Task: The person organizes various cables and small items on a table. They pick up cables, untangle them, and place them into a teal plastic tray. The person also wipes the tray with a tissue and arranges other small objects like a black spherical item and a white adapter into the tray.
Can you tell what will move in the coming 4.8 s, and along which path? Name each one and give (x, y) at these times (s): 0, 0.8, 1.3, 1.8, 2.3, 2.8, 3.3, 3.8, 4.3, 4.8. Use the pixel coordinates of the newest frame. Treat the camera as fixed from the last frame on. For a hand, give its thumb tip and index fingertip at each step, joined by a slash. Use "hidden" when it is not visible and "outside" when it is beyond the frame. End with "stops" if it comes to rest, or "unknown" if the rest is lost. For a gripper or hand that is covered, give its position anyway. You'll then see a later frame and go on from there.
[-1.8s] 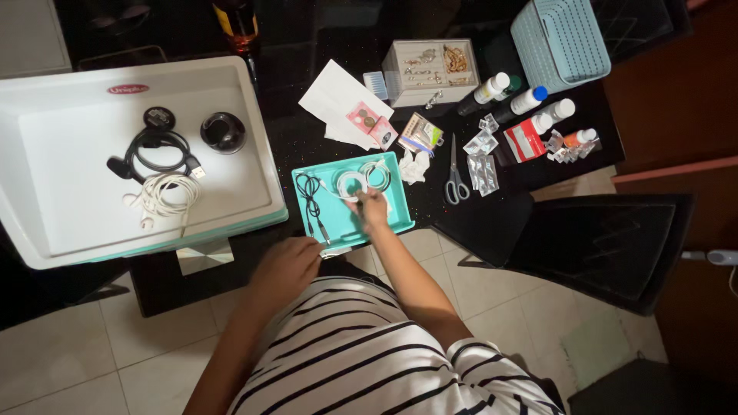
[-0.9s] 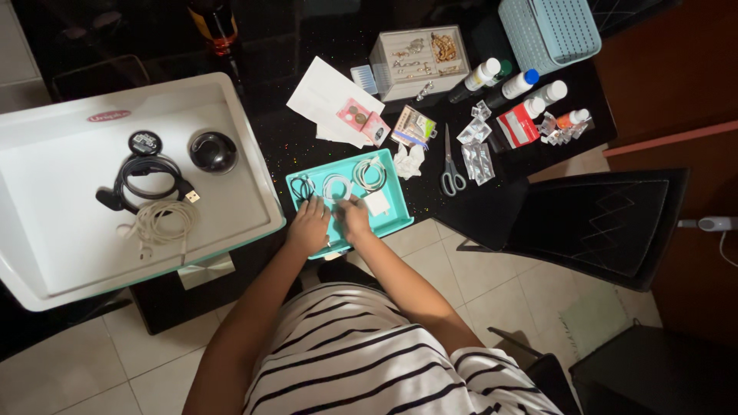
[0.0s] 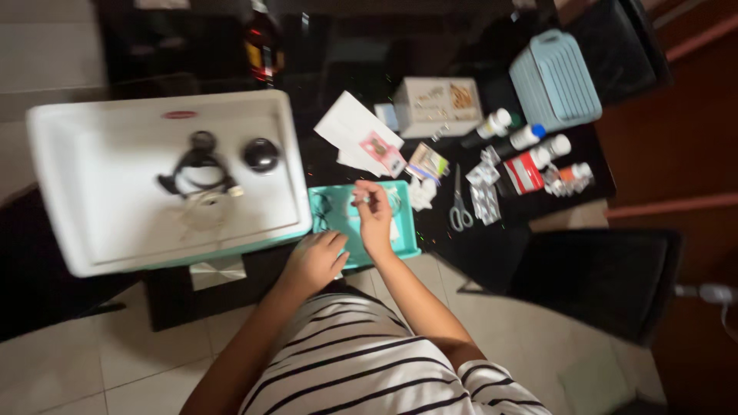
coiled black USB charger cable: (199, 169) (205, 153) (223, 151) (232, 137) (360, 235) (342, 237) (351, 241) stops
white wired earphones: (205, 212) (205, 212) (205, 212) (205, 212) (205, 212) (205, 212) (205, 212) (205, 212) (214, 217) (220, 239)
black spherical gadget: (261, 154) (261, 154) (261, 154) (261, 154) (261, 154) (261, 154) (261, 154) (261, 154) (271, 156) (358, 206)
left hand: (345, 256)/(343, 242) (205, 199)/(174, 190) (205, 208)/(178, 195) (191, 227)/(155, 200) (297, 314)/(300, 302) (327, 297)/(331, 282) (323, 294)/(329, 277) (182, 214)/(174, 206) (217, 209)/(207, 199) (215, 238)/(198, 224)
right hand: (358, 196)/(358, 184) (185, 160)/(153, 140) (207, 146)/(197, 141) (218, 121)/(206, 100) (361, 229)/(362, 219) (353, 236)/(358, 228) (362, 228)/(369, 234) (291, 163)/(291, 147) (270, 183)/(265, 137) (340, 231)/(357, 186)

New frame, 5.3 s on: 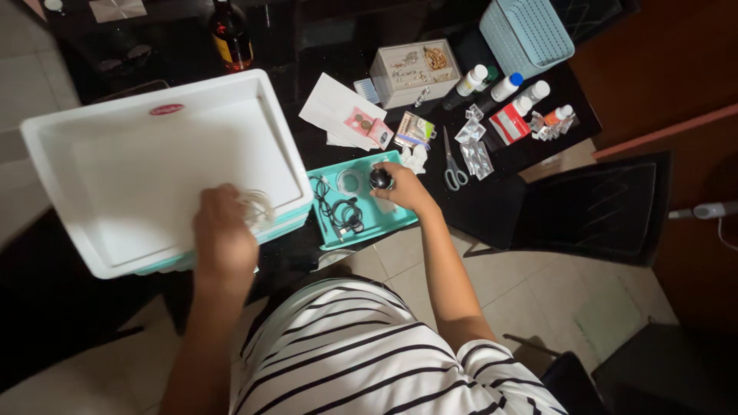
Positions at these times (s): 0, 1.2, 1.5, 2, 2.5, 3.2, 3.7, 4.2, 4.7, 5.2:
teal plastic drawer tray: (361, 201) (361, 201) (361, 201) (361, 201) (361, 201) (361, 201) (361, 201) (359, 192) (361, 197) (358, 254)
coiled black USB charger cable: (346, 216) (346, 216) (346, 216) hidden hidden hidden (344, 204) (200, 301) stops
white wired earphones: (253, 209) (362, 208) (375, 208) stops
black spherical gadget: (381, 179) (413, 172) (401, 182) (390, 176) (381, 188) (396, 176) (373, 185) (242, 255) stops
left hand: (237, 207)/(238, 195) (368, 207)/(366, 209) (367, 204)/(367, 200) (364, 206)/(365, 184) (361, 218)/(361, 201) (374, 208)/(368, 207) (374, 206)/(365, 202) (327, 233)/(314, 236) (330, 244)/(322, 242) (315, 310)/(309, 305)
right hand: (372, 196)/(375, 168) (402, 188)/(407, 163) (394, 197)/(395, 172) (383, 192)/(383, 168) (374, 202)/(374, 181) (386, 194)/(389, 169) (376, 201)/(366, 180) (407, 184)/(411, 164) (413, 195)/(410, 189) (413, 263)/(410, 255)

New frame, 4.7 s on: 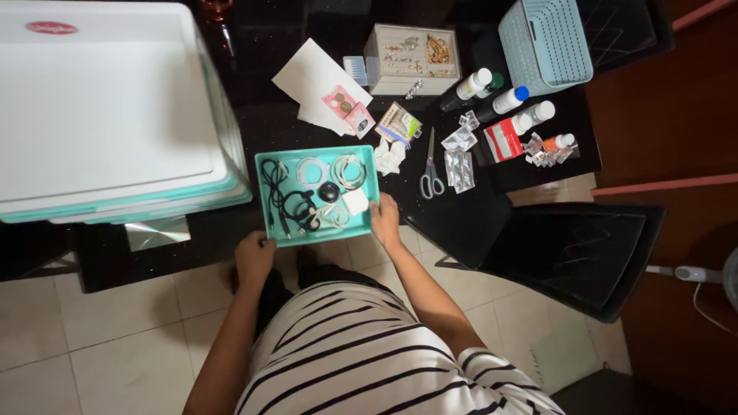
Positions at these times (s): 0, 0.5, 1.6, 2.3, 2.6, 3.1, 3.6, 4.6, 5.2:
teal plastic drawer tray: (318, 195) (298, 258) (135, 261) (130, 246) (141, 243) (152, 241) (152, 229) (153, 232) (153, 236)
white and teal drawer unit: (115, 115) (115, 115) (115, 115) (115, 115) (115, 115) (96, 97) (94, 85) (80, 94) (86, 121)
left hand: (273, 239)/(267, 235) (236, 307)/(233, 300) (41, 340)/(40, 328) (32, 325)/(31, 312) (14, 277)/(19, 268) (72, 209)/(44, 166) (72, 206)/(61, 167) (37, 190)/(38, 168) (26, 203)/(32, 183)
right hand: (373, 203)/(372, 196) (355, 276)/(354, 266) (217, 272)/(221, 262) (208, 255)/(211, 247) (217, 251)/(221, 243) (225, 244)/(229, 235) (226, 225)/(231, 216) (212, 234)/(212, 210) (218, 172)/(214, 152)

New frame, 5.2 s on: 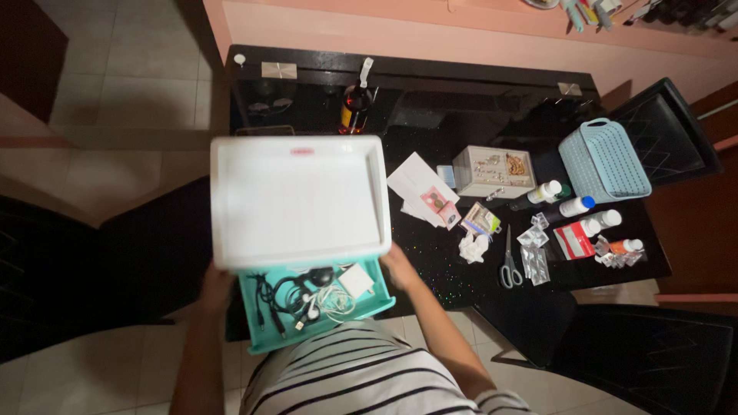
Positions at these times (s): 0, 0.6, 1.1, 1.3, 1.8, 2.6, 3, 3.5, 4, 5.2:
teal plastic drawer tray: (314, 294) (314, 299) (322, 258) (321, 249) (317, 248) (315, 256) (316, 256) (310, 258) (308, 269) (347, 288)
white and teal drawer unit: (301, 203) (302, 233) (305, 194) (307, 184) (311, 181) (305, 178) stops
white wired earphones: (333, 302) (333, 302) (333, 302) (333, 302) (333, 302) (323, 247) (329, 251) (319, 249) (329, 265) (504, 335)
left hand: (235, 257)/(236, 242) (264, 339)/(244, 291) (284, 267)/(260, 249) (287, 255)/(247, 235) (289, 264)/(244, 240) (317, 277)/(320, 264) (326, 279)/(322, 258) (312, 291)/(318, 269) (301, 302)/(300, 294) (504, 363)/(506, 361)
right hand: (372, 247)/(368, 232) (375, 300)/(370, 267) (372, 251)/(385, 241) (350, 270)/(349, 261) (344, 259)/(341, 249) (328, 286)/(320, 279) (359, 261)/(358, 255) (330, 260)/(335, 248) (351, 260)/(352, 253) (534, 347)/(536, 334)

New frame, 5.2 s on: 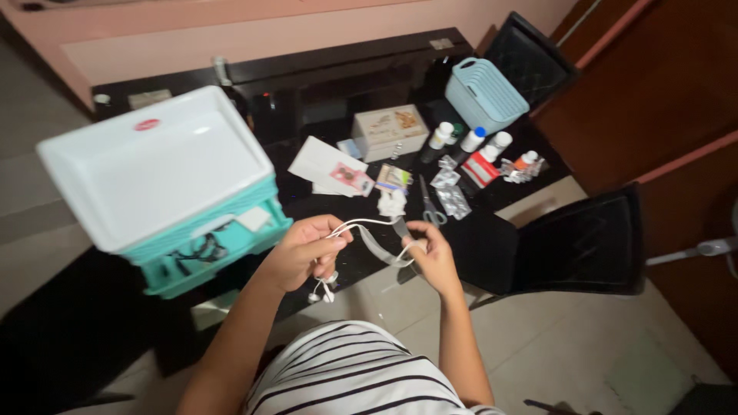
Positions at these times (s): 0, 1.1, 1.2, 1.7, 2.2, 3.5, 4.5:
white wired earphones: (360, 231) (405, 293) (389, 313) (337, 411) outside outside outside
left hand: (342, 241)/(347, 241) (355, 305)/(354, 309) (331, 323)/(331, 327) outside/(258, 407) outside outside/(349, 414) outside
right hand: (408, 241)/(408, 231) (485, 266)/(476, 279) (464, 273)/(463, 289) (390, 357)/(377, 364) (348, 345)/(345, 339) outside outside/(360, 408)

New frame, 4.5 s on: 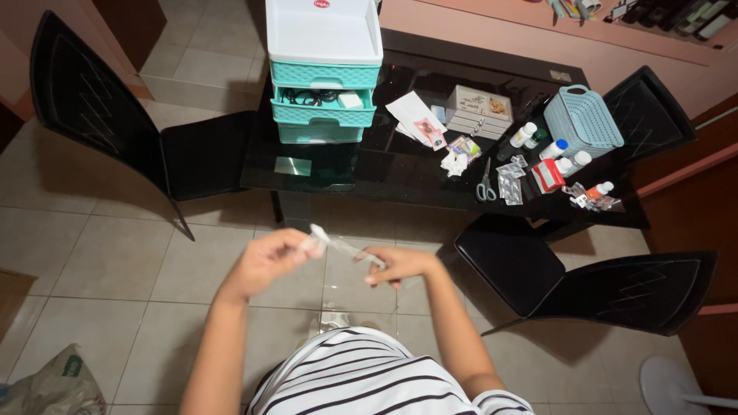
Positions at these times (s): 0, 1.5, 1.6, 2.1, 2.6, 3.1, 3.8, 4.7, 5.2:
white wired earphones: (334, 242) (330, 243) (323, 236) (348, 250) (394, 239) (472, 236) (513, 246) stops
left hand: (301, 256)/(311, 252) (324, 241)/(339, 245) (320, 238)/(333, 238) (345, 254)/(351, 258) (392, 246)/(402, 238) (479, 242)/(485, 234) (515, 252)/(514, 245) (523, 256)/(526, 258) (519, 258)/(508, 251)
right hand: (369, 278)/(358, 262) (343, 227)/(346, 227) (343, 225)/(347, 226) (358, 259)/(359, 260) (405, 279)/(401, 281) (484, 272)/(479, 273) (529, 274)/(521, 272) (541, 241)/(537, 240) (539, 253)/(536, 252)

